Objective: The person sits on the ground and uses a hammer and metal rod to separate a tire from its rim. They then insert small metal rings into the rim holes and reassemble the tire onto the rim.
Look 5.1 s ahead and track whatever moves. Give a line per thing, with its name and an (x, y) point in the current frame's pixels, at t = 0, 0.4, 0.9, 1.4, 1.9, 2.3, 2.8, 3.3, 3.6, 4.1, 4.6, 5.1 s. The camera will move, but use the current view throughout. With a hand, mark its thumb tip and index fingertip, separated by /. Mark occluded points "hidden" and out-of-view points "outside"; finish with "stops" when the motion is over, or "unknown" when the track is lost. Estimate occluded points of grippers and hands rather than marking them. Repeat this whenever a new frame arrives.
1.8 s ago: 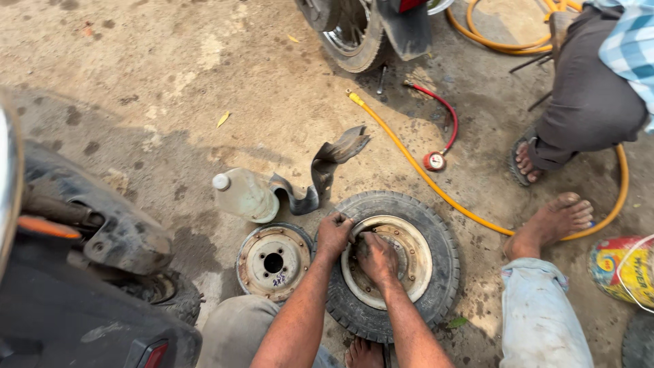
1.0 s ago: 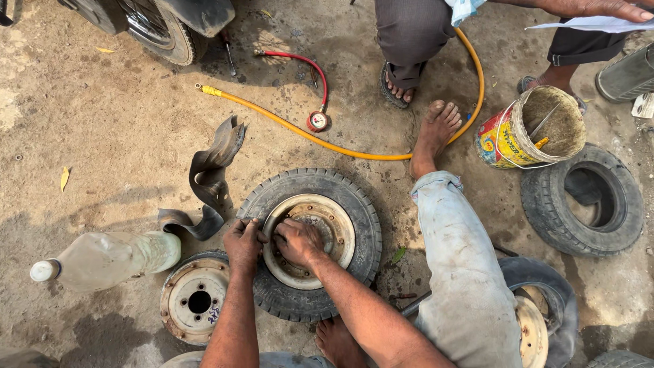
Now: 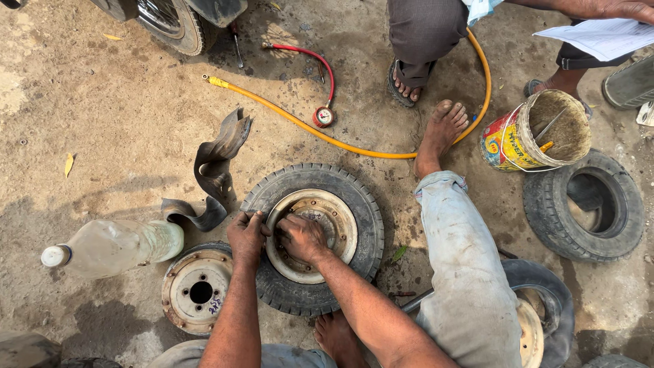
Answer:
left hand: (260, 213)/(262, 219) (259, 213)/(262, 219) (261, 213)/(262, 220) (261, 213)/(262, 219) (260, 214)/(262, 219) (261, 214)/(262, 219) (262, 218)/(264, 221) (259, 216)/(261, 222) (261, 219)/(261, 222) (297, 255)/(303, 249) (292, 259)/(300, 250) (291, 250)/(292, 228)
right hand: (284, 241)/(282, 228) (283, 239)/(281, 227) (284, 240)/(281, 227) (286, 239)/(282, 227) (286, 239)/(282, 228) (287, 240)/(282, 227) (288, 240)/(285, 229) (293, 241)/(289, 228) (315, 246)/(313, 243) (338, 239)/(338, 239) (327, 275)/(329, 272) (303, 251)/(302, 242)

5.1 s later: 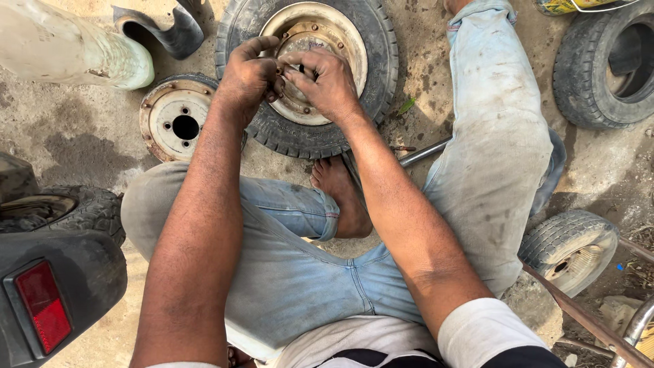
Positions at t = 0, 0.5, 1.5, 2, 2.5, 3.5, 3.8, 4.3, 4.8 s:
left hand: (277, 69)/(278, 42) (290, 91)/(286, 103) (304, 77)/(300, 77) (300, 96)/(299, 90) (299, 96)/(298, 89) (302, 95)/(301, 87) (301, 96)/(300, 85) (300, 94)/(298, 83) (287, 79)/(281, 77)
right hand: (291, 75)/(289, 62) (306, 106)/(305, 104) (315, 111)/(317, 107) (316, 119)/(317, 111) (315, 121)/(318, 113) (341, 69)/(341, 66) (327, 50)/(327, 45) (326, 43)/(324, 47) (367, 12)/(383, 10)

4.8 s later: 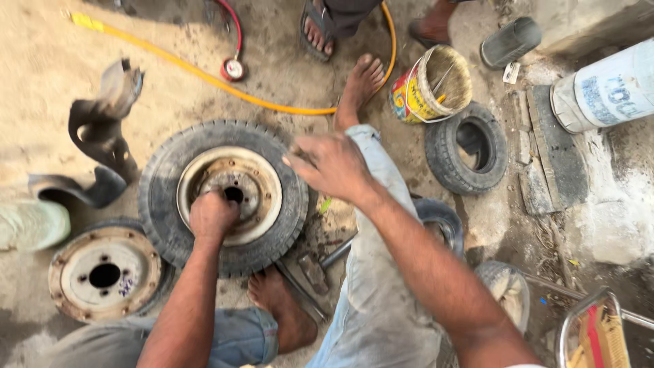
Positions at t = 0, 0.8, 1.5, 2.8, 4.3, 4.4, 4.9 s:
small metal ring: hidden hidden (372, 151) (370, 149) (363, 153) (351, 156) (327, 157)
left hand: (231, 200)/(225, 199) (228, 172)/(222, 166) (233, 157)/(219, 158) stops
right hand: (289, 161)/(301, 156) (342, 144)/(349, 147) (339, 146)/(347, 148) (338, 144)/(345, 148) (334, 157)/(338, 154) (335, 164)/(334, 157) (322, 164)/(316, 156)

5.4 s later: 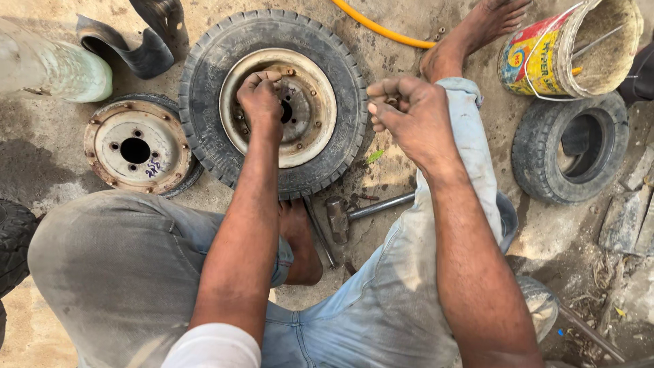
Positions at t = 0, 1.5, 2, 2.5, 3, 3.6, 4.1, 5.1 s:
left hand: (273, 83)/(278, 77) (301, 77)/(296, 69) (286, 78)/(279, 78) (288, 82)/(287, 74) (288, 84)/(287, 72) (286, 84)/(279, 76) (272, 87)/(273, 83) (213, 61)/(220, 53)
right hand: (371, 107)/(371, 97) (383, 120)/(392, 121) (381, 121)/(388, 116) (375, 121)/(381, 117) (374, 117)/(382, 109) (366, 116)/(372, 113) (338, 125)/(333, 111) (267, 120)/(269, 117)

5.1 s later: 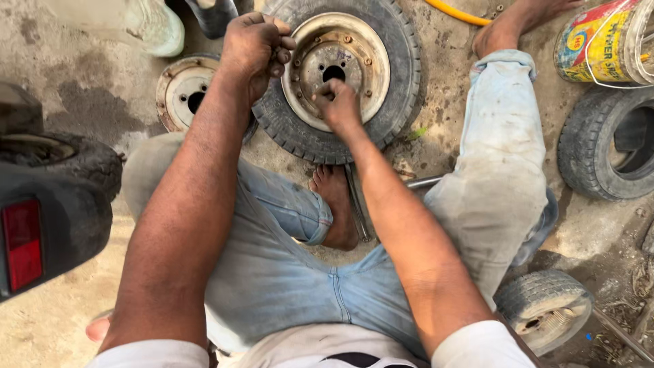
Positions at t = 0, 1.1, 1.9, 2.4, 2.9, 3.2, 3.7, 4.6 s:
left hand: (279, 36)/(286, 30) (298, 54)/(305, 25) (293, 48)/(298, 35) (300, 54)/(306, 41) (299, 55)/(310, 41) (300, 54)/(310, 41) (301, 55)/(311, 42) (309, 57)/(311, 46)
right hand: (315, 104)/(317, 101) (329, 59)/(328, 57) (305, 100)/(310, 94) (305, 99)/(313, 98) (304, 98)/(312, 99) (306, 97)/(311, 96) (306, 97)/(313, 95) (307, 106)/(307, 98)

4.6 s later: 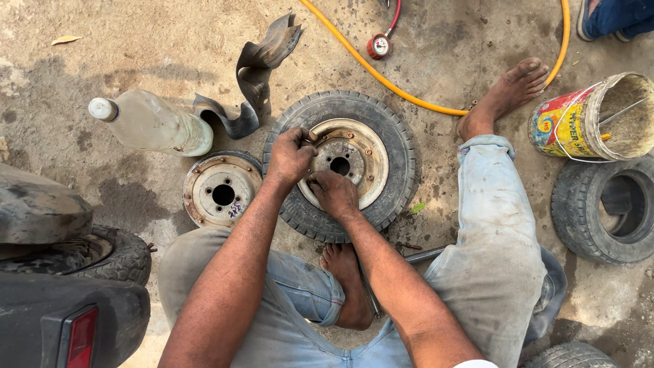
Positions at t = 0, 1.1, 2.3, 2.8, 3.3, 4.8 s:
left hand: (312, 150)/(313, 141) (303, 144)/(307, 139) (297, 121)/(306, 143) (305, 128)/(304, 139) (311, 133)/(307, 139) (301, 121)/(306, 135)
right hand: (312, 186)/(311, 180) (330, 139)/(329, 134) (317, 140)/(318, 135) (325, 144)/(330, 138) stops

